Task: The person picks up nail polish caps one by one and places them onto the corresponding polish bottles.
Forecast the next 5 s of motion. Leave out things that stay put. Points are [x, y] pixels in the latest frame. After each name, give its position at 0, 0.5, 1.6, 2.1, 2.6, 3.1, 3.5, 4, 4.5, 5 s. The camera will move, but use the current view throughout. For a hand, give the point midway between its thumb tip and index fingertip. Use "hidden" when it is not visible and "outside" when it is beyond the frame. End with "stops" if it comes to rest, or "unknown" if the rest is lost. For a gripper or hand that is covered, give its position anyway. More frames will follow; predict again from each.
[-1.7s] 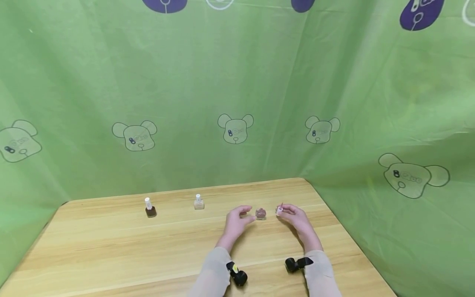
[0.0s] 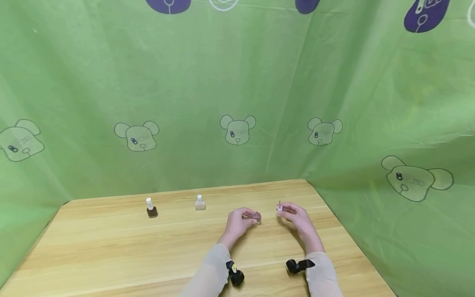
mauve nail polish bottle: [257, 217] [247, 218] [233, 219] [234, 221] [237, 222] [237, 223] [239, 222] [239, 223] stops
white nail polish cap with brush: [279, 210] [276, 207] [260, 210] [256, 210] [254, 212] [253, 214] [252, 215] [249, 218] [248, 219] [245, 215]
left hand: [267, 216] [259, 217] [244, 218] [245, 220] [250, 222] [251, 222] stops
right hand: [289, 208] [285, 206] [269, 209] [264, 210] [262, 212] [261, 214] [260, 215] [257, 218] [256, 219] [256, 210]

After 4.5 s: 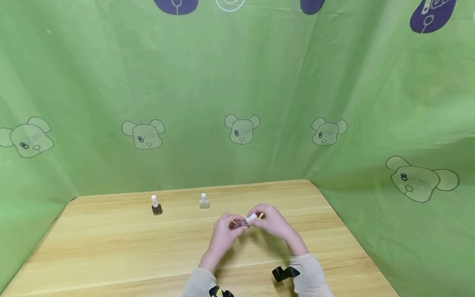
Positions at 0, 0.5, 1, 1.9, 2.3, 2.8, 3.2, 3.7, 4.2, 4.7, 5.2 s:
white nail polish cap with brush: [252, 218] [249, 214] [250, 215] [248, 214] [248, 211] stops
right hand: [259, 218] [260, 209] [259, 212] [258, 204] [258, 206] [260, 209] [260, 207] [258, 205] [258, 207] [259, 208] [257, 202]

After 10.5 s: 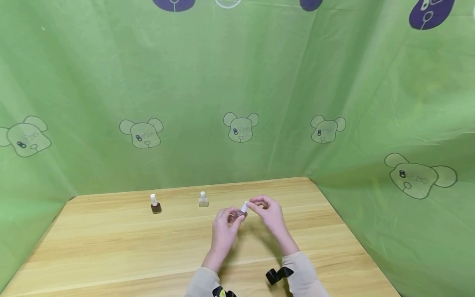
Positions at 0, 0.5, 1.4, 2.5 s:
mauve nail polish bottle: [242, 214] [243, 212] [243, 201] [244, 198]
white nail polish cap with brush: [245, 206] [245, 204] [245, 195] [245, 192]
left hand: [254, 213] [254, 210] [254, 200] [254, 197]
right hand: [261, 201] [275, 193] [306, 190] [320, 197]

